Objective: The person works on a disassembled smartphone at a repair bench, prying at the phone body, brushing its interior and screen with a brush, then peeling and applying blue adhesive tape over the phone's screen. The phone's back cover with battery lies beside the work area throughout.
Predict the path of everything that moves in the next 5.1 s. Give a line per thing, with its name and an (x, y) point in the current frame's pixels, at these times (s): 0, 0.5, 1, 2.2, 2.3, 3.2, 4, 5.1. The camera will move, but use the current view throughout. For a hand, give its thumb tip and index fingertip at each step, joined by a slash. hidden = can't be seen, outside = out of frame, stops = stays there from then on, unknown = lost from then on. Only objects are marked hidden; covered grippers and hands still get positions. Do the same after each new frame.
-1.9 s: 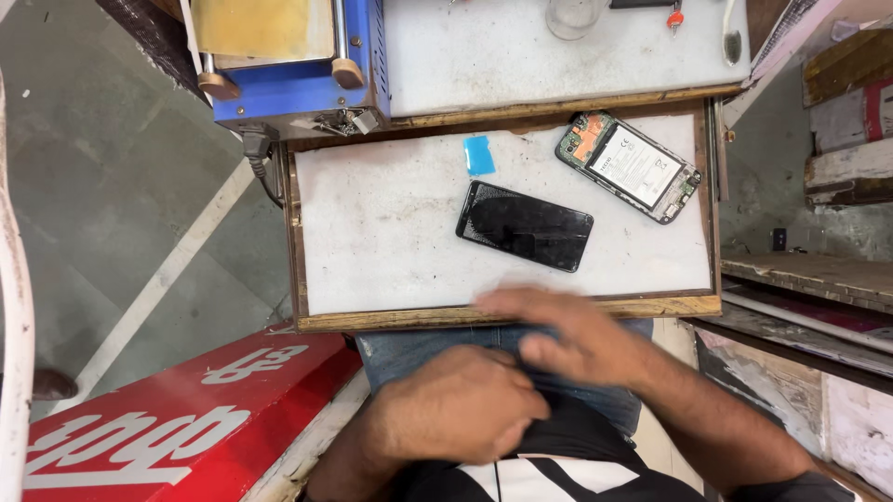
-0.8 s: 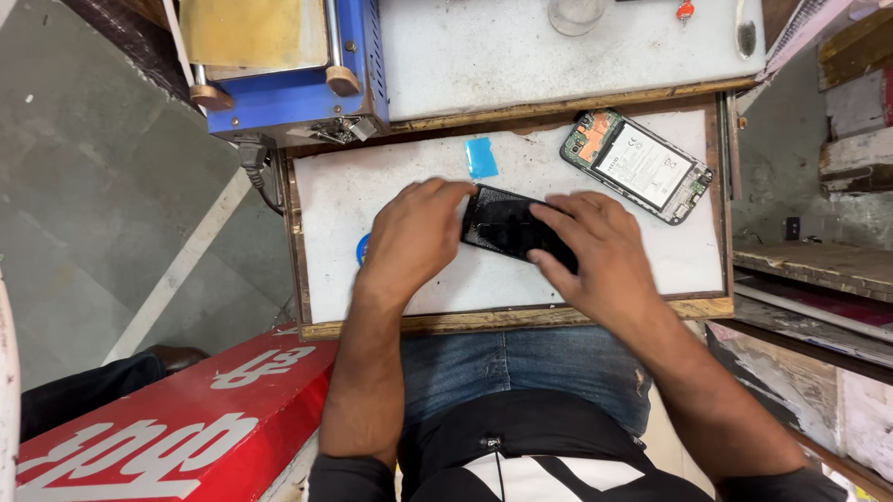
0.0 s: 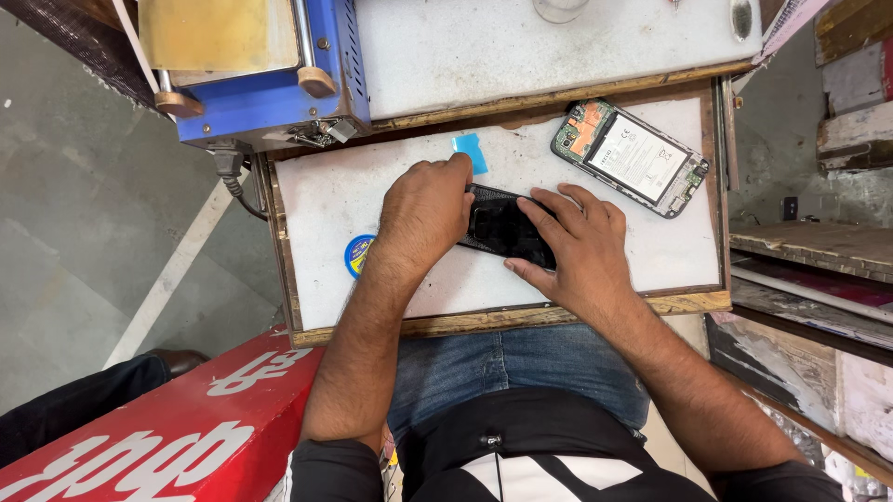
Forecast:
thin blue plastic film piece: (470, 152) (470, 152) (470, 152) (470, 152) (470, 152) (477, 151) (443, 199) (446, 200)
left hand: (471, 200)/(460, 185) (475, 195)/(471, 179) (472, 192)/(470, 185) (405, 189)/(398, 172) (449, 167)/(447, 135) (473, 167)/(464, 136) (447, 201)/(447, 193) (457, 203)/(453, 197)
right hand: (509, 272)/(525, 205) (510, 272)/(524, 205) (511, 272)/(525, 205) (516, 266)/(528, 214) (517, 266)/(527, 216) (514, 267)/(521, 214) (516, 270)/(524, 222) (516, 270)/(525, 225)

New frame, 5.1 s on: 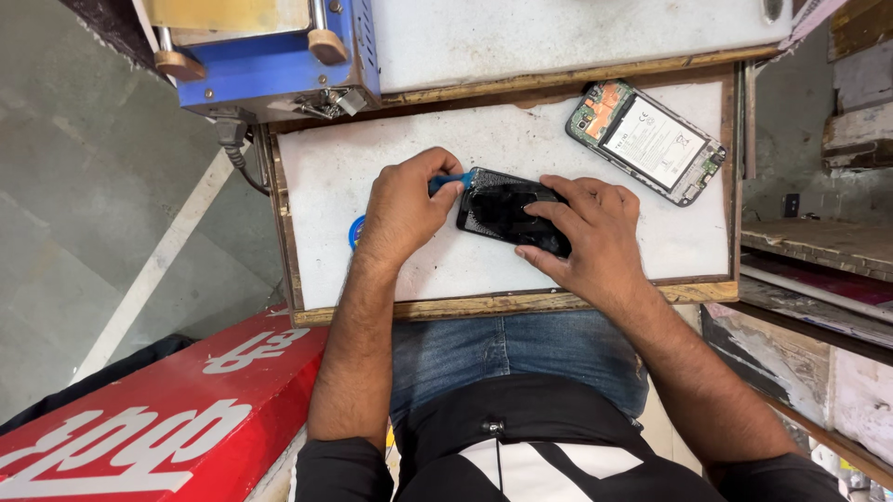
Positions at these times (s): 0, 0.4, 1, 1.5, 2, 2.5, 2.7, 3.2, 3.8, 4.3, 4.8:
cracked black phone screen: (522, 213) (522, 212) (521, 215) (519, 211) (509, 228) stops
thin blue plastic film piece: (452, 183) (456, 180) (449, 181) (453, 179) (501, 142) (509, 142) stops
blue wire spool with yellow label: (361, 234) (361, 234) (361, 234) (361, 234) (361, 234) (357, 234) (374, 236) (441, 244) (425, 190) (448, 160) (447, 158)
left hand: (462, 186)/(459, 180) (467, 184)/(466, 178) (462, 189)/(453, 194) (424, 192)/(405, 191) (494, 235)/(483, 217) (361, 232)/(328, 217) (396, 240)/(367, 225) (446, 248)/(458, 206) (431, 184)/(443, 167) (471, 169)/(487, 144) (472, 187)/(481, 162)
right hand: (520, 257)/(532, 211) (521, 255)/(533, 209) (519, 256)/(534, 216) (516, 248)/(535, 200) (516, 284)/(519, 248) (542, 156)/(508, 142) (516, 187)/(492, 158) (577, 221)/(559, 243) (600, 177)/(592, 178) (605, 132)/(584, 156) (531, 203)/(539, 162)

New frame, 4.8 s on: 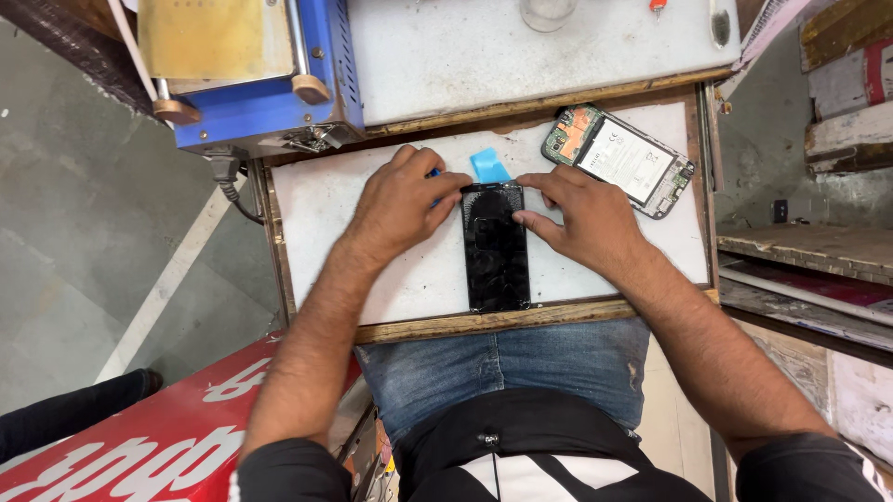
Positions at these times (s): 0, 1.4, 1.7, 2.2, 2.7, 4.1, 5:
thin blue plastic film piece: (490, 166) (490, 166) (490, 166) (499, 167) (500, 166) (502, 163) (536, 174)
blue wire spool with yellow label: (433, 181) (428, 219) (434, 224) (435, 226) (435, 224) (446, 232) (465, 168)
left hand: (459, 207)/(467, 184) (466, 228)/(451, 207) (473, 253)/(454, 216) (472, 253)/(453, 216) (472, 251)/(458, 208) (472, 223)/(457, 194) (518, 255)/(498, 193)
right hand: (517, 221)/(523, 181) (527, 236)/(537, 183) (533, 238)/(535, 183) (535, 239)/(555, 197) (533, 238)/(576, 212) (520, 254)/(532, 226) (558, 233)/(586, 245)

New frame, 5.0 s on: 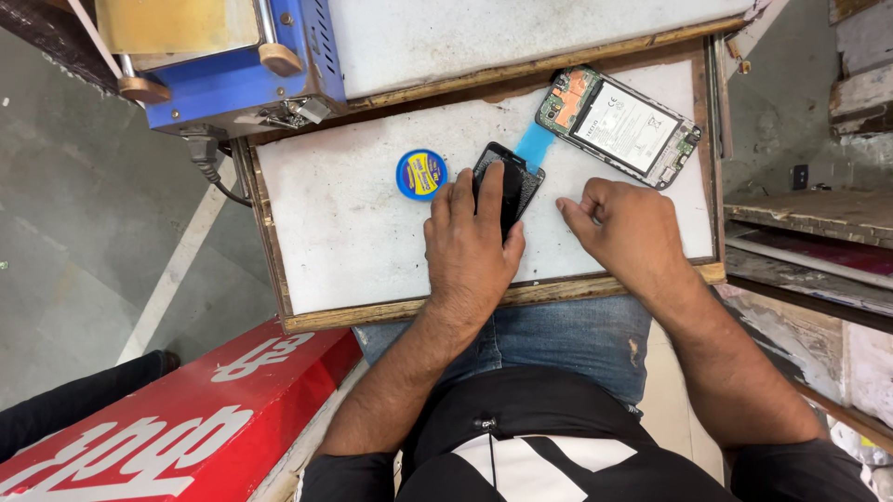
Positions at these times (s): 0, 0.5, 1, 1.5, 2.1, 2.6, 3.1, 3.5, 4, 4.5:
cracked black phone screen: (488, 208) (488, 207) (490, 209) (490, 210) (489, 212) (477, 215) (483, 214) (478, 219) (482, 221) (512, 298)
thin blue plastic film piece: (534, 145) (537, 144) (536, 141) (536, 141) (526, 139) (497, 131) (509, 132) (497, 132) (498, 135) (464, 249)
blue wire spool with yellow label: (421, 174) (421, 174) (421, 174) (449, 165) (449, 178) (439, 187) (433, 180) (428, 173) (406, 168) (333, 83)
left hand: (518, 231)/(496, 167) (522, 227)/(497, 163) (508, 188)/(460, 131) (473, 188)/(454, 141) (466, 189)/(444, 154) (443, 171)/(433, 161) (438, 162)/(442, 151) (431, 151)/(437, 146) (408, 142)/(418, 136) (323, 47)/(334, 40)
right hand: (559, 207)/(589, 218) (602, 276)/(631, 292) (608, 263)/(627, 280) (527, 236)/(541, 228) (523, 241)/(530, 222) (510, 229)/(519, 181) (603, 156)/(608, 132) (492, 207)/(524, 115) (484, 226)/(481, 185) (510, 303)/(489, 256)

